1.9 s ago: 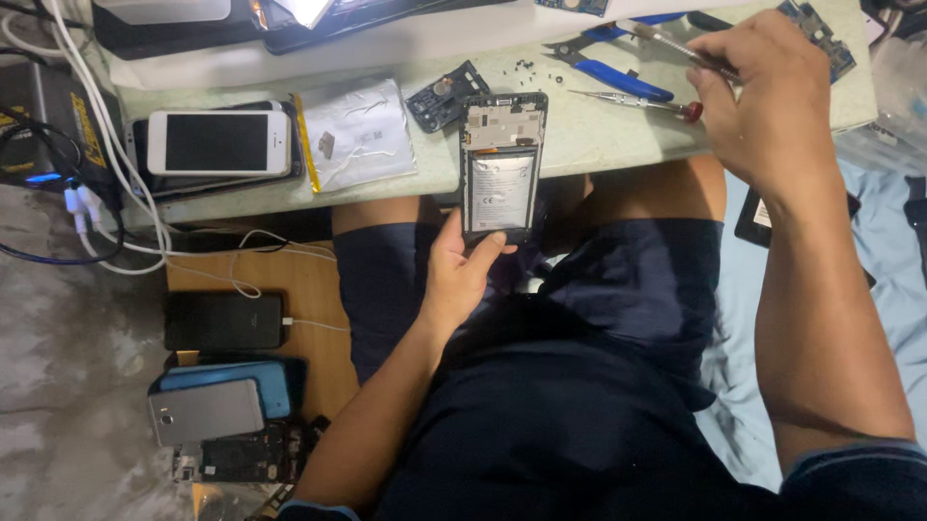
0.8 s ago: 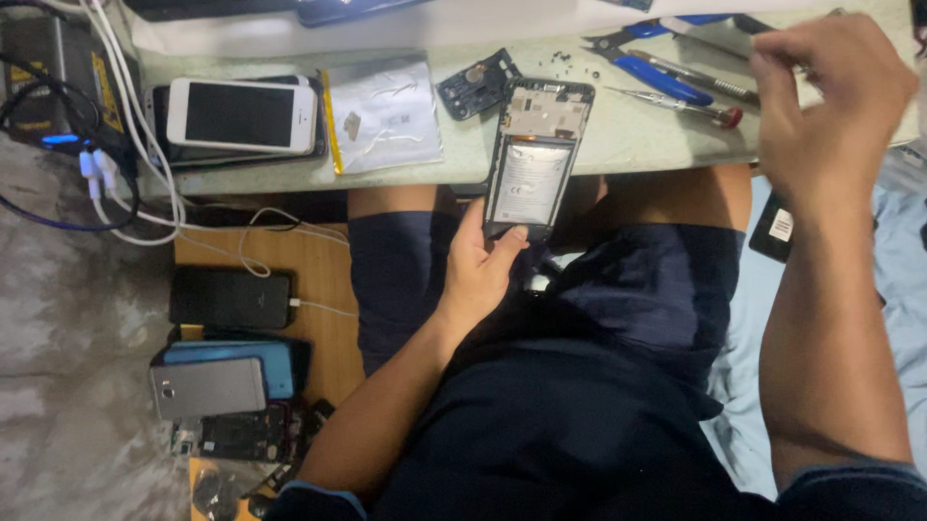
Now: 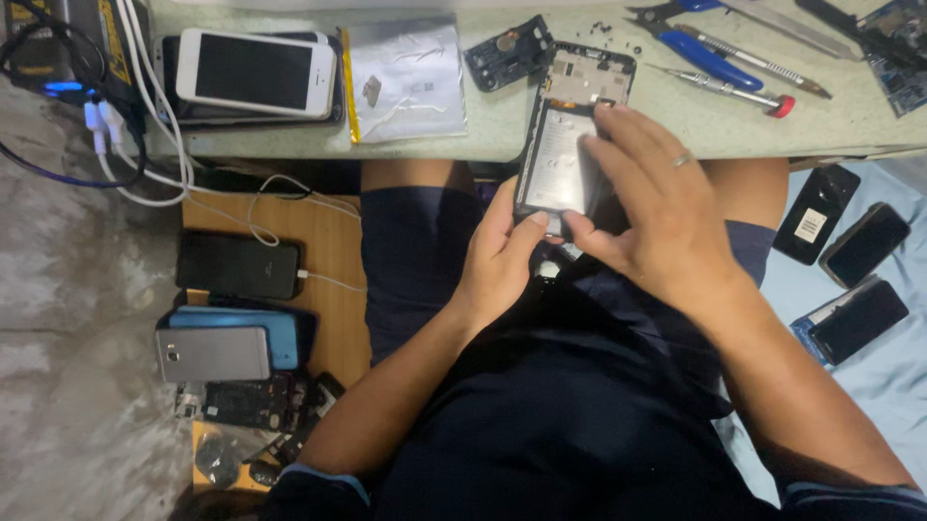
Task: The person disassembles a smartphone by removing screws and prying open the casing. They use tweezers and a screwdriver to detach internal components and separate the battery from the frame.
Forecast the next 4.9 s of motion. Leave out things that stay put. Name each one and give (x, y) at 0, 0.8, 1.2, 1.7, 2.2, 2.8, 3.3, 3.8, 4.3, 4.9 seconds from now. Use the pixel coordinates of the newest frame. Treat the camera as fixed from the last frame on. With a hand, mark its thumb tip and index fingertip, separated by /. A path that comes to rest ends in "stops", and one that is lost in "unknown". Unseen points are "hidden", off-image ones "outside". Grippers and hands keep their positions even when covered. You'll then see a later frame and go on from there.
opened smartphone frame: (574, 142) (568, 140) (573, 135) (568, 130) (574, 134) (578, 133) (590, 130) (597, 156) (625, 111) (622, 89)
silver phone battery with black edges: (563, 161) (560, 161) (567, 157) (562, 154) (571, 153) (578, 155) (590, 152) (592, 188) (624, 136) (629, 108)
flat metal pry tool: (789, 26) (789, 26) (808, 8) outside (779, 209) (663, 236) (624, 285) (664, 293) (685, 297) (665, 306)
left hand: (545, 214)/(546, 171) (541, 217)/(553, 179) (544, 210)/(556, 179) (541, 209)/(550, 175) (552, 214)/(558, 172) (563, 220)/(566, 177) (566, 231)/(574, 182) (556, 170)/(634, 170) (554, 82)/(675, 100) (538, 72)/(665, 72)
right hand: (570, 216)/(594, 138) (596, 199)/(609, 125) (817, 36)/(822, 8) (868, 20)/(865, 6) (754, 193)/(742, 157) (620, 231)/(617, 215) (596, 259)/(601, 245) (629, 289)/(627, 269) (646, 259)/(652, 252) (623, 267)/(631, 253)

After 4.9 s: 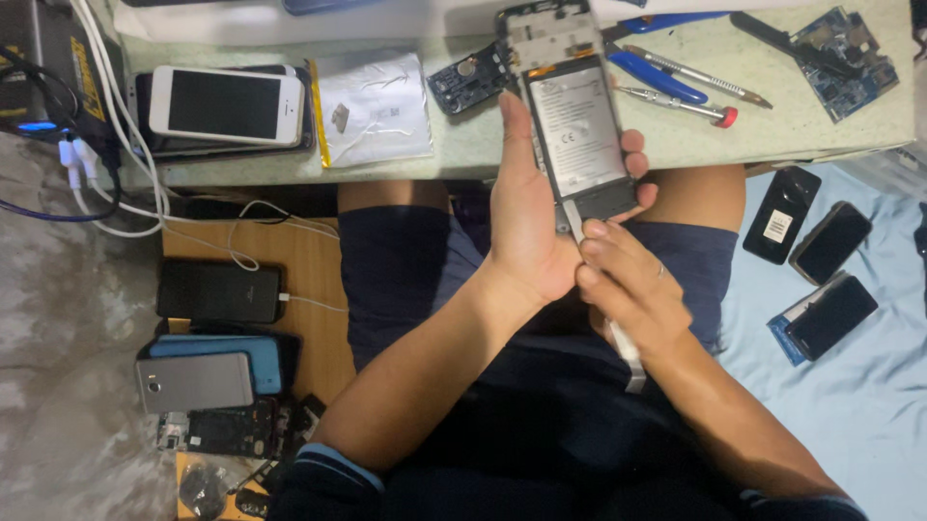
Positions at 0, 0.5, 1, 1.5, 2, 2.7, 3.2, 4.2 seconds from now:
opened smartphone frame: (569, 113) (579, 117) (581, 115) (555, 99) (568, 107) (559, 102) (559, 93) (569, 110)
flat metal pry tool: (605, 297) (685, 277) (619, 305) (649, 258) (704, 256) (640, 274) (650, 254) (649, 286)
left hand: (494, 102)/(606, 97) (504, 106)/(615, 117) (500, 101)/(623, 103) (486, 96)/(595, 107) (496, 96)/(610, 99) (489, 99)/(606, 104) (489, 95)/(606, 98) (497, 113)/(621, 115)
right hand: (585, 272)/(589, 257) (632, 261)/(631, 240) (585, 263)/(597, 259) (613, 246)/(611, 224) (646, 241)/(648, 217) (610, 238)/(618, 226) (617, 233)/(620, 220) (622, 241)/(633, 233)

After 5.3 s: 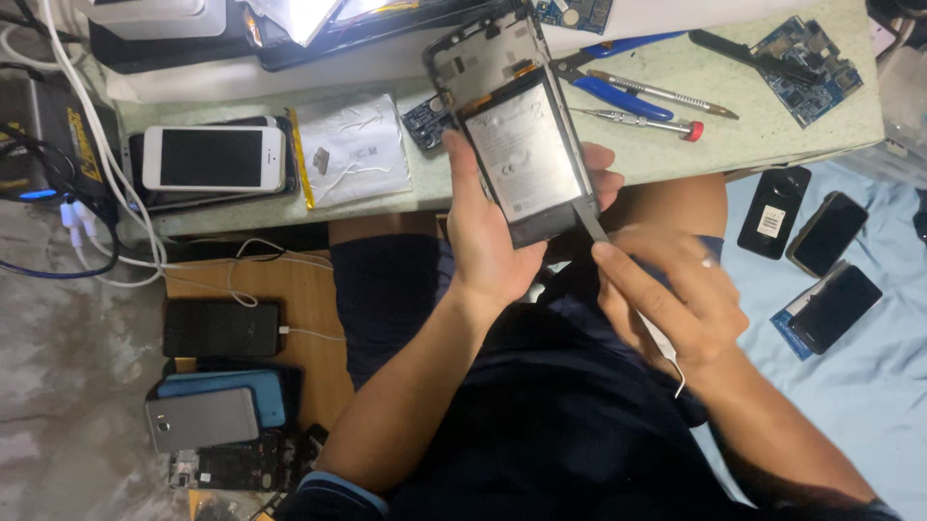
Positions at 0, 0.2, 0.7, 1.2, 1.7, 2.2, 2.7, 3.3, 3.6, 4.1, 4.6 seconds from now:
opened smartphone frame: (513, 123) (519, 128) (542, 142) (531, 140) (532, 144) (529, 148) (547, 158) (533, 156) (540, 162) (546, 165) (537, 172)
silver phone battery with black edges: (524, 152) (528, 157) (546, 168) (538, 170) (539, 179) (536, 174) (548, 184) (536, 181) (544, 187) (547, 192) (536, 194)
flat metal pry tool: (632, 294) (659, 294) (693, 276) (701, 284) (697, 285) (671, 265) (692, 248) (694, 267) (666, 257) (676, 257) (698, 265)
left hand: (441, 139)/(570, 136) (441, 140)/(571, 146) (473, 141)/(595, 156) (457, 154)/(588, 157) (469, 163)/(592, 169) (466, 150)/(584, 165) (486, 151)/(586, 176) (472, 156)/(575, 169) (483, 160)/(563, 157) (486, 154)/(580, 177) (481, 159)/(573, 165)
right hand: (606, 260)/(604, 246) (631, 268)/(624, 254) (683, 273)/(662, 258) (677, 268)/(661, 253) (659, 257)/(660, 242) (654, 242)/(643, 236) (665, 242)/(652, 237) (668, 241)/(656, 230) (643, 236)/(636, 225) (655, 238)/(648, 228) (669, 233)/(658, 222)

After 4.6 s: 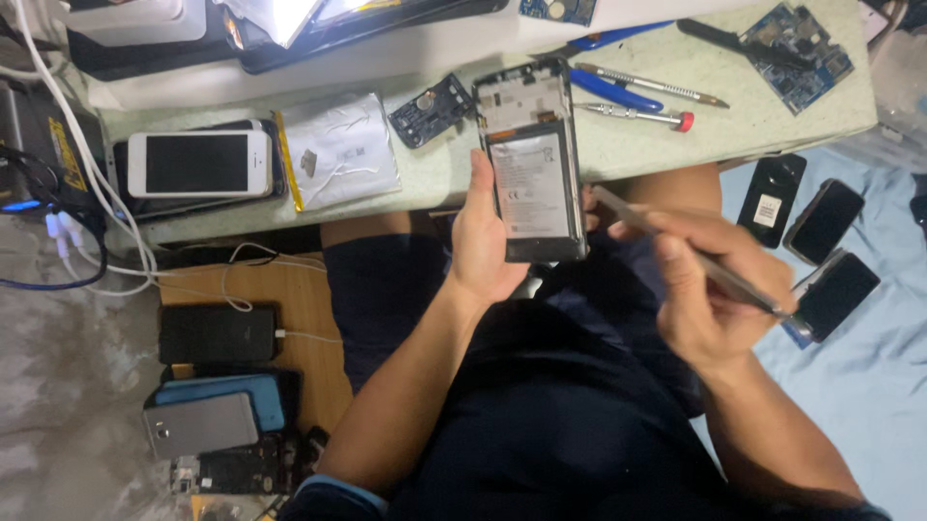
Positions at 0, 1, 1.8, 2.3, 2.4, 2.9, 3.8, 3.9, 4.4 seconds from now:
opened smartphone frame: (530, 162) (539, 164) (546, 160) (539, 157) (535, 156) (518, 174) (542, 136) (557, 135) (559, 157)
silver phone battery with black edges: (530, 185) (540, 184) (538, 187) (529, 182) (527, 179) (511, 200) (544, 162) (558, 163) (564, 185)
flat metal pry tool: (698, 258) (684, 211) (685, 215) (671, 222) (657, 215) (671, 164) (696, 71) stops
left hand: (472, 150)/(567, 155) (480, 152)/(572, 158) (487, 147)/(569, 156) (478, 145)/(564, 148) (480, 146)/(563, 147) (496, 181)/(504, 157) (537, 165)/(524, 87) (527, 153)/(525, 85) (509, 167)/(547, 115)
right hand: (667, 224)/(656, 213) (665, 198)/(648, 193) (665, 211)/(647, 204) (652, 215)/(630, 217) (650, 211)/(629, 220) (770, 80)/(784, 66) (642, 147)/(647, 128) (612, 169)/(618, 132) (523, 223)/(589, 142)

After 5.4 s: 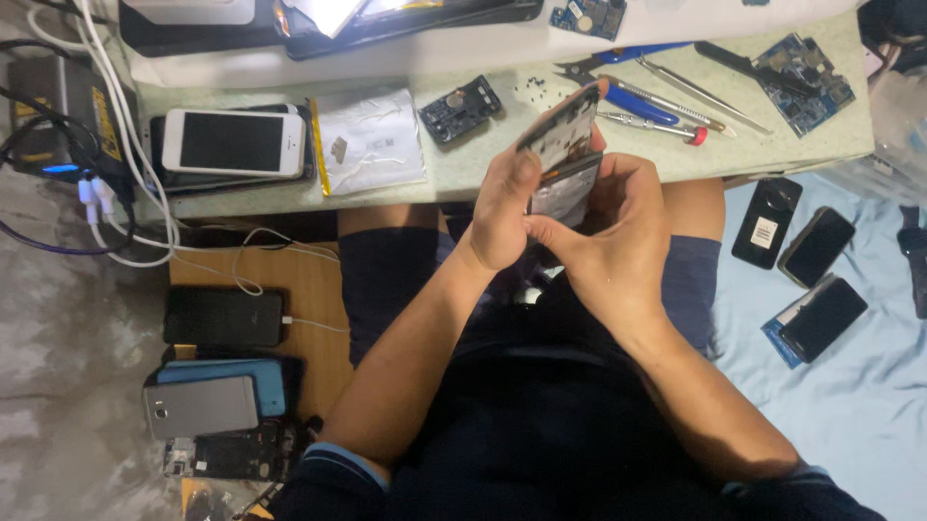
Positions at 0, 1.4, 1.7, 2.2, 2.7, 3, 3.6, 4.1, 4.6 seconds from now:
opened smartphone frame: (562, 159) (574, 152) (574, 150) (572, 161) (568, 176) (579, 174) (568, 182) (541, 158) (534, 144)
silver phone battery with black edges: (566, 192) (578, 188) (579, 190) (571, 189) (572, 202) (575, 199) (563, 206) (549, 182) (544, 178)
left hand: (521, 157)/(593, 131) (542, 139)/(601, 137) (537, 130)/(599, 132) (519, 105)/(602, 116) (572, 147)/(574, 125) (580, 181)/(583, 147) (587, 197)/(571, 153) (534, 162)/(544, 112) (485, 168)/(552, 116)
right hand: (524, 216)/(588, 169) (537, 199)/(585, 184) (538, 198)/(588, 180) (573, 176)/(614, 168) (580, 179)/(630, 166) (602, 164)/(629, 164) (601, 169)/(623, 166) (552, 215)/(587, 155) (525, 243)/(578, 181)

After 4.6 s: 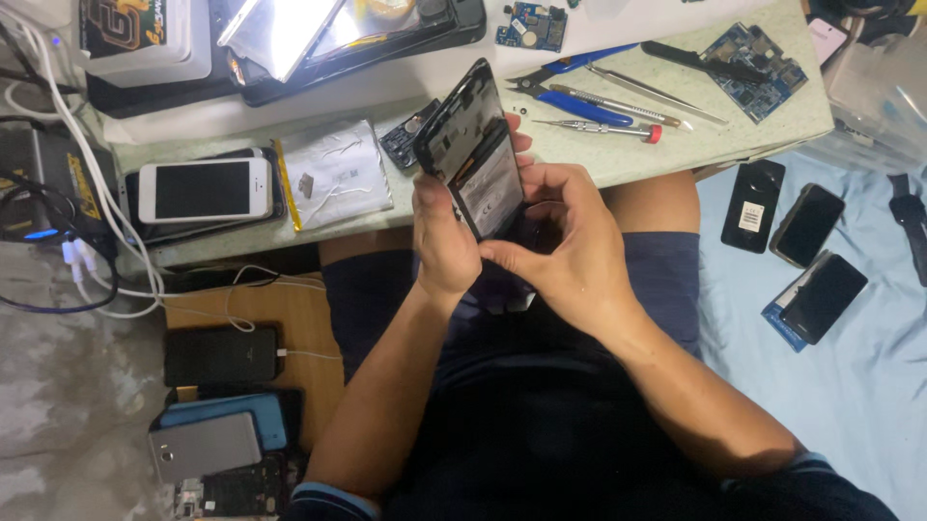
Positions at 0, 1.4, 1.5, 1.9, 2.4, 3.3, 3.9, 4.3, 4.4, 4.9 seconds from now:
opened smartphone frame: (475, 153) (506, 117) (501, 110) (496, 122) (509, 122) (512, 123) (509, 126) (501, 127) (501, 113) (485, 112)
silver phone battery with black edges: (490, 184) (518, 165) (513, 156) (509, 158) (514, 159) (517, 160) (518, 165) (515, 165) (515, 148) (510, 151)
left hand: (422, 183)/(490, 125) (448, 116)/(550, 102) (442, 110)/(545, 106) (429, 94)/(538, 102) (443, 88)/(542, 100) (450, 99)/(535, 95) (454, 106)/(543, 121) (436, 110)/(532, 109) (436, 110)/(529, 109) (430, 117)/(492, 52)
right hand: (484, 248)/(527, 182) (510, 211)/(526, 182) (513, 206)/(525, 184) (525, 170)/(527, 179) (532, 168)/(526, 175) (530, 158)/(526, 181) (538, 165)/(538, 190) (498, 208)/(513, 167) (490, 205)/(508, 158) (489, 228)/(525, 144)

